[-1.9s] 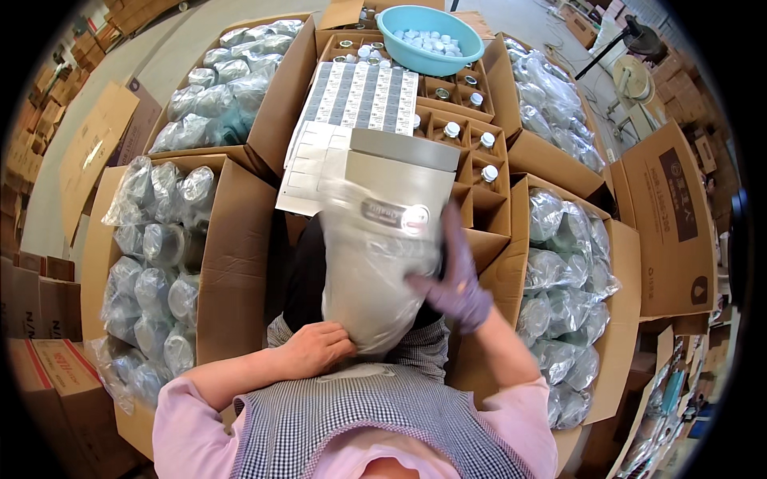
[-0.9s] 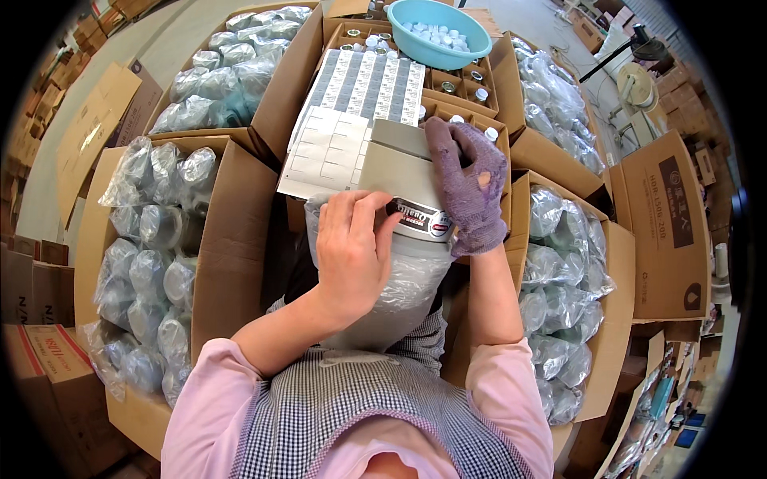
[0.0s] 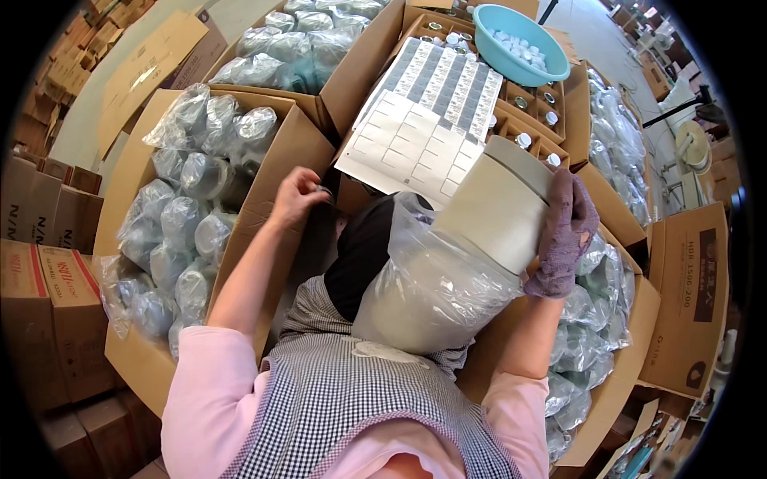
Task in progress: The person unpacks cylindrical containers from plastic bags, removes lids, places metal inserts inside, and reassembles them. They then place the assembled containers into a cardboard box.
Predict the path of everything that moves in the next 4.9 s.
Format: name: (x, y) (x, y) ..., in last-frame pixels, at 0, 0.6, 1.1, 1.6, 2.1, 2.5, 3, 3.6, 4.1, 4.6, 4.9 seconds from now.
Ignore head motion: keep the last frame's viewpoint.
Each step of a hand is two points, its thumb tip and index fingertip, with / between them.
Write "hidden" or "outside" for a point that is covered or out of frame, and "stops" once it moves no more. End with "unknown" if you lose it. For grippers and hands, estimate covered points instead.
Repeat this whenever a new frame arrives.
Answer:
beige thermos jug body: (455, 257) (451, 245) (466, 261) (470, 255) (465, 267) (466, 270) (463, 272) (467, 285) (472, 280) (461, 280) (462, 270)
clear plastic bag: (425, 287) (425, 282) (433, 300) (429, 328) (414, 331) (415, 329) (413, 323) (408, 329) (413, 329) (412, 323) (409, 318)
gray round screw-on lid: (523, 168) (512, 163) (530, 187) (523, 166) (523, 179) (530, 186) stops
blue and white barcode sticker: hidden hidden hidden (487, 200) (494, 221) (503, 228) (505, 227) (504, 229) (503, 226) (425, 183) (380, 162)
left hand: (328, 193)/(320, 183) (349, 185)/(328, 178) (464, 167)/(484, 183) (444, 279)/(449, 229) (476, 222)/(484, 202) (468, 236)/(484, 223) (461, 241)/(488, 220) (488, 237)/(500, 218) (487, 247)/(486, 230) (502, 230)/(490, 227) (367, 146)/(373, 167)
right hand: (558, 175)/(545, 173) (552, 167)/(535, 165) (582, 182)/(566, 185) (550, 170)/(539, 145) (566, 180)/(545, 179) (577, 193)/(551, 189) (569, 194)/(552, 191) (569, 187)/(545, 189) (565, 192)/(550, 191) (566, 188)/(547, 188) (575, 192)/(549, 189)

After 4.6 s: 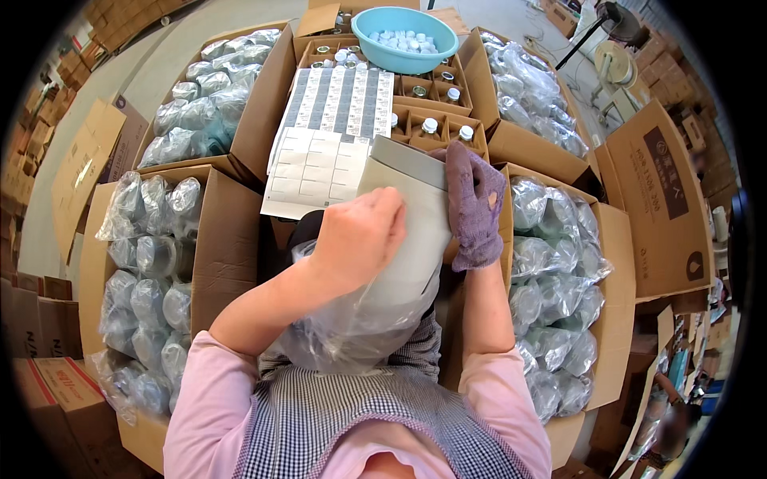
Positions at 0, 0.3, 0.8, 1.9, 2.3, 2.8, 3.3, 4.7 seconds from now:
beige thermos jug body: (383, 273) (384, 263) (383, 259) (390, 252) (377, 268) (373, 233) (366, 206) (379, 193)
clear plastic bag: (351, 326) (352, 323) (347, 323) (337, 315) (343, 319) (353, 307) (354, 294) (356, 297)
gray round screw-on lid: (412, 162) (417, 162) (433, 158) (440, 164) (406, 171) (382, 148) (377, 120) (388, 88)
blue and white barcode sticker: (319, 200) (279, 196) hidden hidden hidden hidden hidden hidden
left hand: (402, 214)/(389, 216) (264, 187)/(274, 202) (288, 211)/(288, 216) (347, 249)/(352, 226) (360, 210)/(374, 188) (343, 135)/(356, 136) (342, 98)/(353, 117) (369, 108)/(367, 84)
right hand: (452, 150)/(438, 158) (464, 150)/(442, 158) (483, 143)/(455, 154) (457, 170)/(447, 169) (450, 155)/(436, 148) (426, 117)/(395, 127) (424, 82)/(386, 88) (436, 76)/(442, 72)

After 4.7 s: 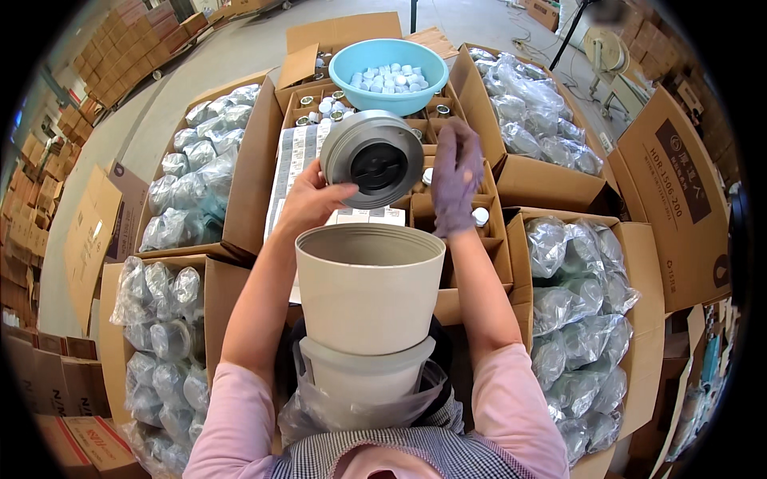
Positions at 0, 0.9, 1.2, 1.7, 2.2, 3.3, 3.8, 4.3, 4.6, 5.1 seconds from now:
beige thermos jug body: (368, 323) (368, 323) (368, 323) (368, 323) (368, 323) (372, 354) (366, 367) (366, 367) (366, 367) (376, 372)
gray round screw-on lid: (372, 159) (412, 188) (357, 186) (400, 213) (430, 201) (350, 234) (310, 231) (326, 207) (372, 260) (393, 282)
silver vacuum flask liner: (478, 222) (478, 222) (477, 232) (486, 189) (360, 146) (375, 285) (381, 307) (368, 313) hidden hidden
left hand: (352, 190)/(347, 157) (407, 239)/(418, 201) (350, 202)/(332, 173) (397, 195)/(402, 210) (319, 131)/(376, 122) (314, 255)/(358, 235) (293, 241)/(285, 212) (264, 217)/(284, 192) (343, 295)/(355, 239) (389, 312)/(390, 278)
right hand: (425, 135)/(432, 125) (393, 218)/(390, 194) (460, 203)/(472, 190) (480, 154)/(493, 123) (423, 178)/(406, 121) (379, 291)/(389, 260) (374, 317)/(407, 286) (365, 307)/(391, 278) (471, 179)/(428, 193) (414, 234)/(366, 241)

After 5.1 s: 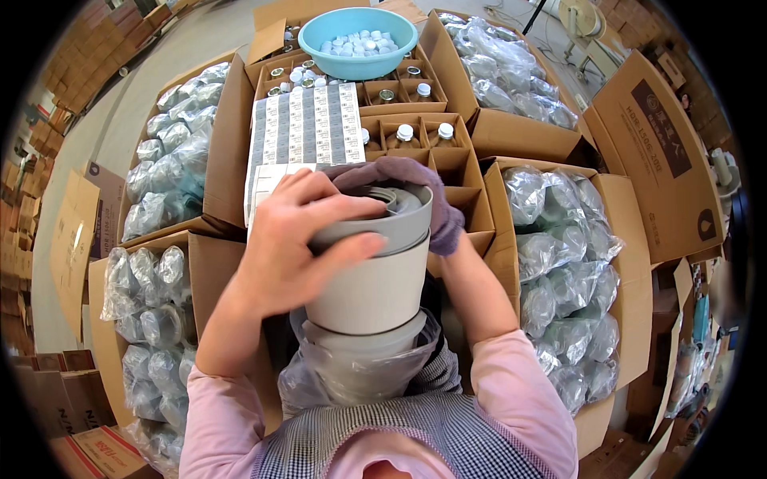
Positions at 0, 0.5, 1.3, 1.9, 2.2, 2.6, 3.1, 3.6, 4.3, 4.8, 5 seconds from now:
beige thermos jug body: (366, 309) (356, 317) (360, 324) (357, 328) (360, 324) (361, 323) (352, 317) (347, 331) (363, 315) (358, 315) (361, 325)
gray round screw-on lid: (374, 216) (356, 223) (367, 232) (372, 231) (365, 218) (367, 221) (350, 210) (345, 228) (372, 214) (359, 215) (361, 224)
left hand: (373, 243)/(371, 209) (317, 223)/(344, 210) (294, 230)/(342, 220) (380, 234)/(372, 224) (359, 225)/(363, 197) (363, 232)/(361, 219) (307, 212)/(337, 200) (317, 245)/(335, 224) (350, 230)/(361, 217) (336, 215)/(348, 206) (283, 199)/(329, 211)
right hand: (390, 169)/(344, 182) (382, 198)/(365, 183) (417, 158)/(354, 193) (406, 173)/(359, 167) (382, 194)/(370, 176) (385, 182)/(348, 182) (389, 190)/(366, 171) (407, 176)/(352, 178) (438, 151)/(373, 154) (405, 170)/(366, 165) (400, 207)/(367, 185)

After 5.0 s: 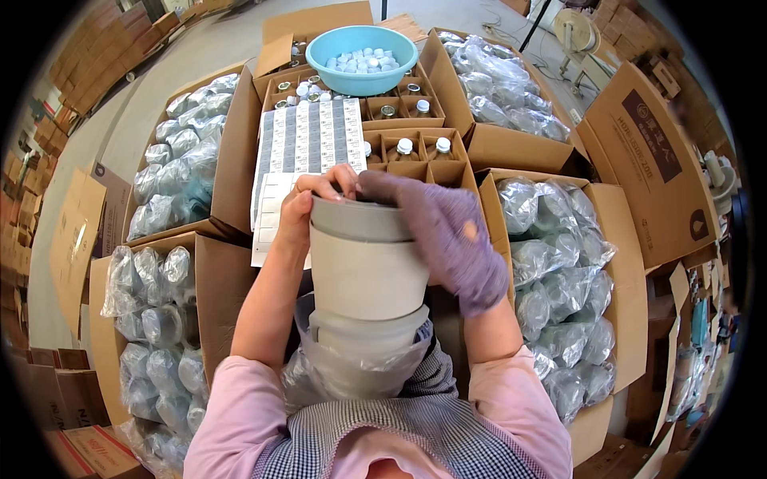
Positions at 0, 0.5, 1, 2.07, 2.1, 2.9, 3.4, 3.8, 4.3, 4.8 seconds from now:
beige thermos jug body: (367, 305) (363, 313) (367, 292) (347, 307) (352, 303) (359, 306) (348, 306) (360, 305) (349, 303) (367, 348)
clear plastic bag: (360, 365) (360, 365) (360, 365) (360, 365) (360, 365) (360, 365) (360, 365) (360, 365) (360, 365) (354, 405)
gray round screw-on lid: (368, 216) (364, 223) (371, 199) (332, 217) (341, 212) (362, 216) (344, 220) (359, 215) (346, 219) (380, 257)
left hand: (298, 193)/(338, 207) (359, 228)/(365, 217) (340, 198)/(358, 197) (276, 203)/(312, 212) (276, 198)/(312, 210) (347, 214)/(348, 215) (278, 208)/(321, 213) (320, 212)/(347, 204) (293, 203)/(326, 204) (325, 241)/(365, 253)
right hand: (404, 196)/(375, 180) (397, 201)/(381, 183) (441, 159)/(391, 150) (360, 207)/(341, 183) (360, 206)/(337, 179) (384, 185)/(360, 195) (380, 186)/(363, 190) (394, 193)/(365, 187) (350, 221)/(342, 197) (424, 307)/(386, 233)

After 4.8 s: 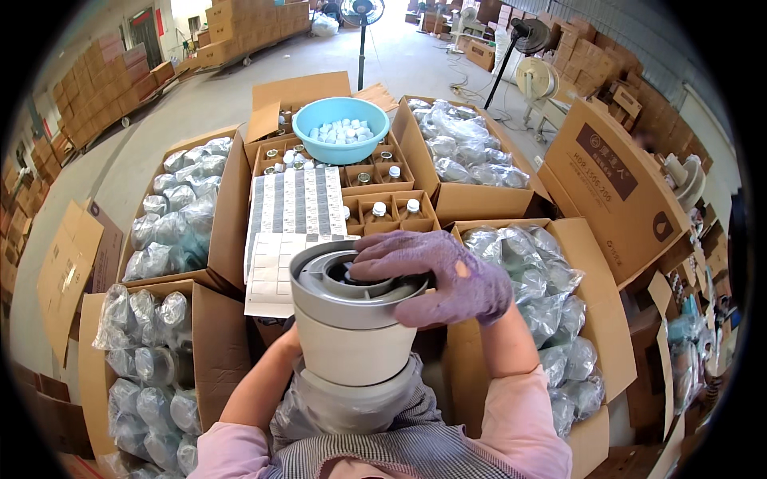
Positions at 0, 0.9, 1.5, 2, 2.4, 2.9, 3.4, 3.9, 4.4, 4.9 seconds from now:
beige thermos jug body: (354, 369) (383, 368) (392, 362) (386, 357) (391, 359) (378, 376) (376, 376) (362, 361) (361, 392) (372, 399)
clear plastic bag: (345, 413) (352, 432) (365, 439) (358, 437) (353, 443) (349, 445) (344, 443) (343, 434) (338, 437) (352, 440)
gray round screw-on lid: (360, 281) (401, 286) (415, 286) (403, 283) (418, 282) (408, 297) (396, 296) (372, 279) (366, 326) (373, 321)
left hand: (314, 285)/(347, 298) (368, 387)/(342, 323) (394, 385)/(350, 323) (391, 386)/(342, 326) (386, 390)/(347, 321) (374, 398)/(340, 327) (369, 396)/(336, 326) (334, 375)/(315, 316) (282, 361)/(317, 336) (368, 310)/(368, 298)
right hand: (395, 317)/(363, 265) (412, 308)/(382, 269) (419, 294)/(388, 261) (395, 296)/(371, 272) (407, 293)/(394, 242) (414, 315)/(380, 267) (408, 316)/(368, 281) (373, 271)/(351, 252) (413, 370)/(393, 314) (391, 368)/(401, 308)

